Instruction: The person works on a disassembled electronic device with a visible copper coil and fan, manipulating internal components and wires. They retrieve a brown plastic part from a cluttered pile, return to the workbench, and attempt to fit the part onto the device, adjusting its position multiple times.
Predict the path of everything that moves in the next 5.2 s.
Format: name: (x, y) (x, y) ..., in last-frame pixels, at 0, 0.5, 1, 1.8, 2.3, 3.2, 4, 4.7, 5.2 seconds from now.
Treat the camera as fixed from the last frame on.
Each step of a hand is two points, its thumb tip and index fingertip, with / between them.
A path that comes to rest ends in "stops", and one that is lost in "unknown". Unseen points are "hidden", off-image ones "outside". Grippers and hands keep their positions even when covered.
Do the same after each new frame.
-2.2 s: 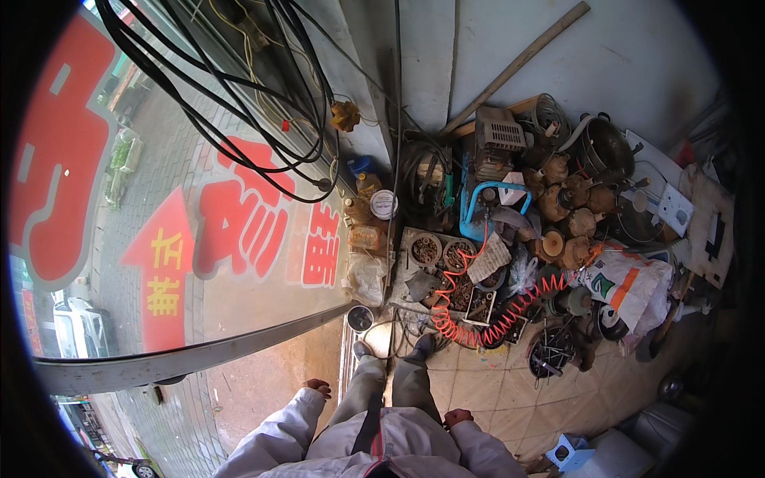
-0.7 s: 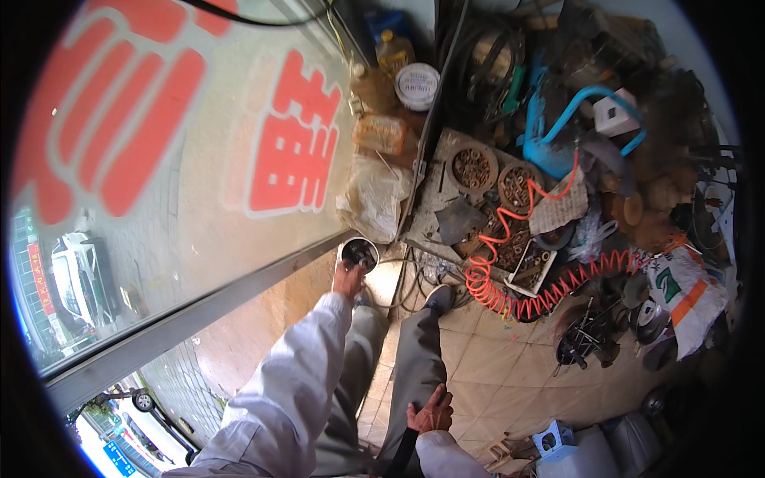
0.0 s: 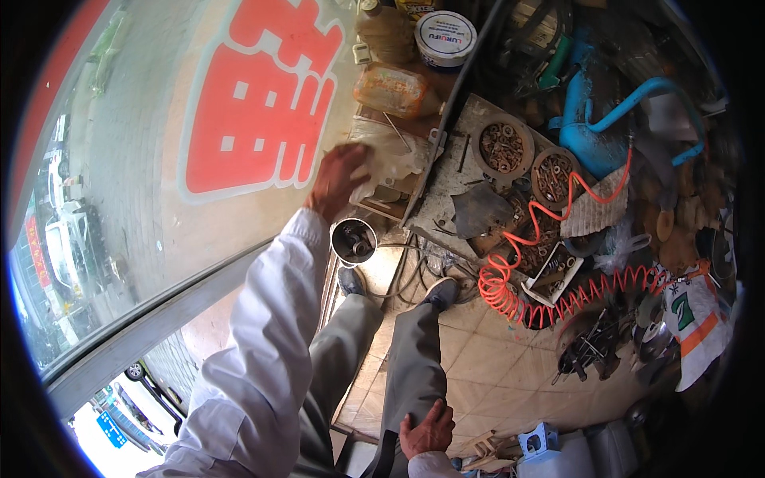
crumpled translucent plastic bag: (387, 153) (382, 152) (379, 168) (388, 109) (396, 118) stops
left hand: (356, 152)/(366, 152) (359, 133)/(364, 122) (357, 221)/(346, 209) (373, 125)/(375, 118) (395, 170)/(391, 138) (302, 388)/(295, 372) (263, 288)/(267, 287) (335, 342)/(331, 341) (470, 375)/(462, 370)
right hand: (409, 421)/(442, 402) (414, 420)/(446, 401) (414, 418)/(445, 400) (405, 414)/(438, 399) (403, 411)/(437, 398) (424, 401)/(458, 389) (434, 434)/(433, 433) (451, 467)/(454, 463) (510, 466)/(508, 463)

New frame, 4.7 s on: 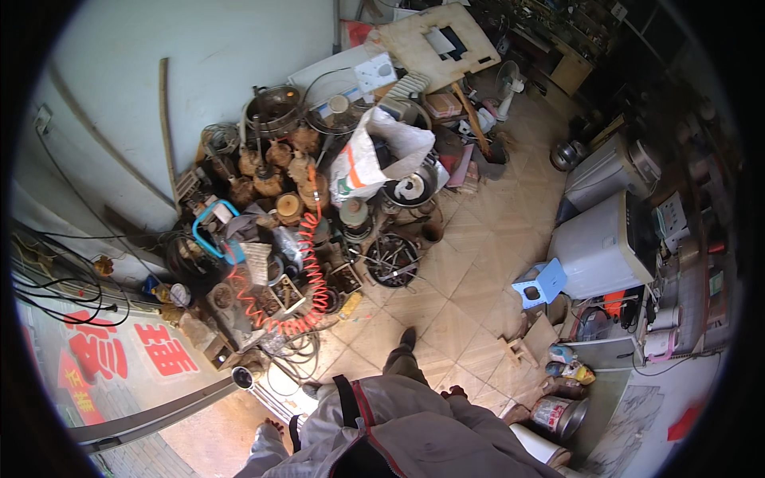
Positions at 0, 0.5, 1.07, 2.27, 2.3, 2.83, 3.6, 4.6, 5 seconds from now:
left hand: (270, 411)/(273, 414) (306, 358)/(309, 361) (364, 304)/(364, 310) (459, 276)/(458, 280) (461, 277)/(460, 281) (463, 264)/(464, 270) (410, 233)/(406, 240) (303, 109)/(299, 113) (281, 131)/(268, 130)
right hand: (440, 392)/(450, 388) (487, 334)/(491, 334) (520, 291)/(519, 292) (526, 178)/(526, 181) (525, 177)/(524, 180) (508, 168)/(513, 171) (387, 119)/(382, 106) (385, 124)/(380, 116) (387, 127)/(382, 119)

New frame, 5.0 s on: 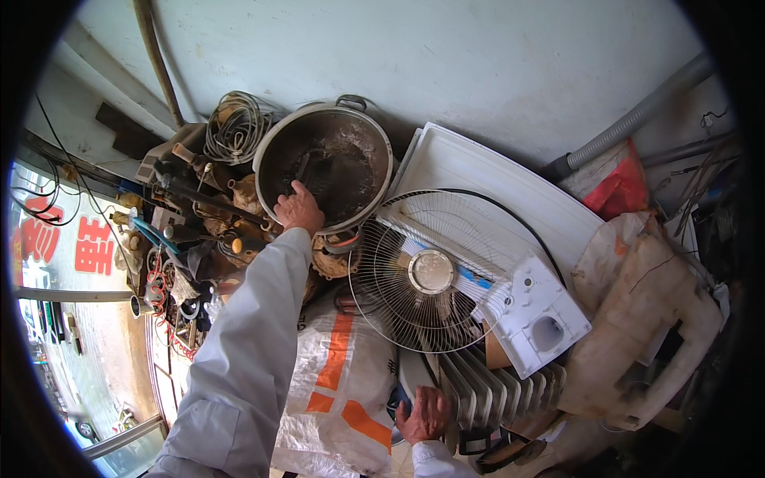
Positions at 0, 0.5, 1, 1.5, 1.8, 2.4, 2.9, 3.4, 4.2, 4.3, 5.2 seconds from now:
brown cut-open plastic bottle: (318, 174) (317, 172) (332, 158) (354, 259) outside hidden hidden hidden hidden hidden hidden
left hand: (311, 212)/(295, 190) (307, 211)/(289, 187) (316, 203)/(301, 178) (320, 286)/(304, 224) (300, 436)/(268, 399) unknown
right hand: (402, 406)/(418, 390) (403, 407)/(417, 392) (405, 404)/(419, 390) (408, 396)/(423, 382) (406, 394)/(426, 374) outside outside outside outside outside outside

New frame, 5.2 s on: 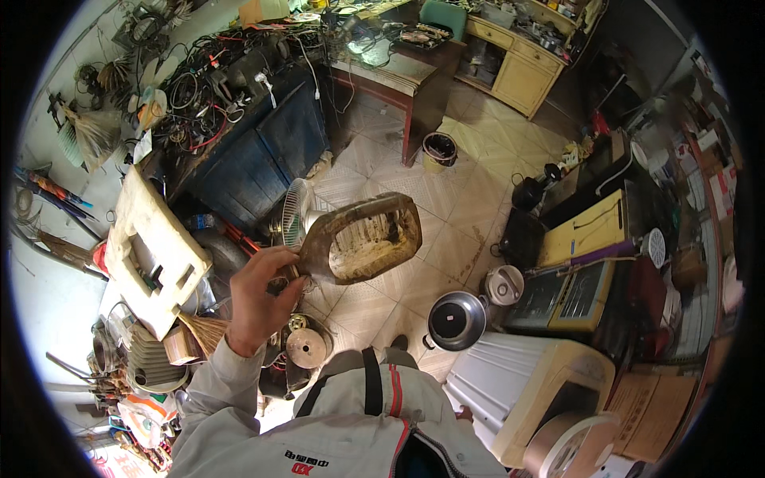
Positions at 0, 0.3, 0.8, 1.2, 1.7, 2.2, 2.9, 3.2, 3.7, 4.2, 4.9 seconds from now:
brown cut-open plastic bottle: (359, 240) (364, 143) (354, 39) (395, 14) (414, 7) (416, 14) stops
left hand: (302, 282)/(293, 257) (319, 181)/(310, 158) (327, 60)/(322, 48) (377, 26)/(371, 19) (400, 16)/(396, 10) (409, 21)/(404, 16) stops
right hand: (447, 410)/(459, 405) (482, 348)/(491, 343) (477, 289)/(485, 287) (491, 204)/(497, 200) (466, 101)/(468, 100) (436, 45)/(436, 41) (425, 41)/(427, 41) stops

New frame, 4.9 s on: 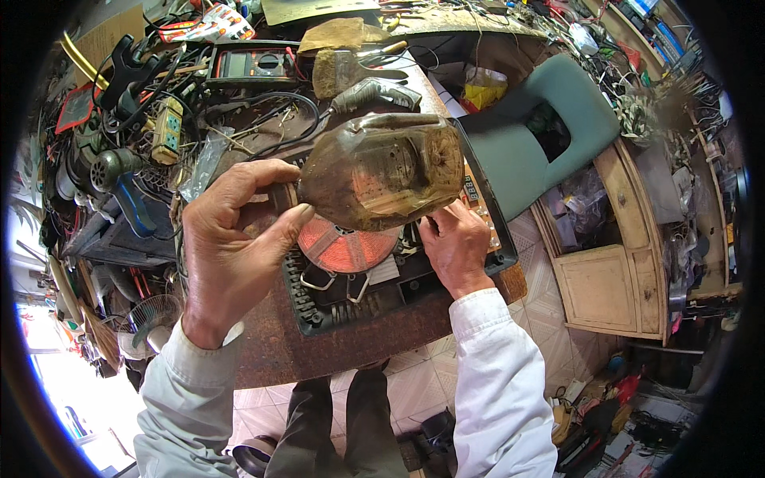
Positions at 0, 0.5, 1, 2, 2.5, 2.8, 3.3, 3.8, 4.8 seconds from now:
brown cut-open plastic bottle: (381, 171) (380, 178) (376, 178) (335, 210) (330, 242) (330, 249) hidden hidden hidden
left hand: (301, 212)/(295, 170) (307, 211)/(302, 176) (311, 204)/(305, 165) (316, 204)/(314, 196) (313, 218)/(310, 216) (307, 220)/(306, 217) (297, 249)/(296, 242) (295, 264)/(294, 255) (308, 241)/(307, 229)
right hand: (423, 216)/(431, 216) (424, 216)/(431, 210) (425, 214)/(431, 210) (442, 208)/(445, 203) (452, 201)/(453, 199) (451, 204)/(457, 201) (458, 203)/(464, 208) (464, 201)/(470, 213) (455, 204)/(461, 202)

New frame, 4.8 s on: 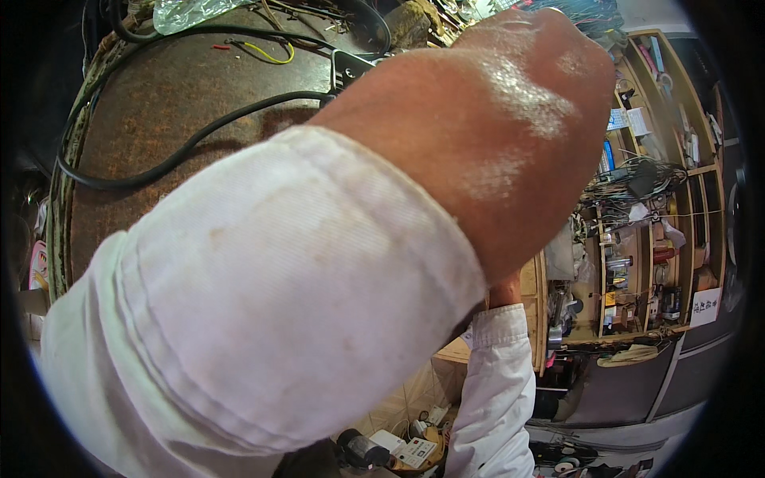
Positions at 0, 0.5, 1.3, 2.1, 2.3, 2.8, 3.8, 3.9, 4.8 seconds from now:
left hand: (489, 183)/(484, 165) (510, 163)/(506, 143) (522, 158)/(520, 137) (494, 165)/(497, 142) (493, 170)/(496, 147) (509, 168)/(514, 142) (556, 135)/(558, 112) (556, 134)/(557, 111) unknown
right hand: (471, 210)/(472, 209) (471, 208)/(473, 205) (477, 213)/(478, 205) (478, 206)/(483, 197) (477, 209)/(482, 203) (473, 217)/(476, 210) stops

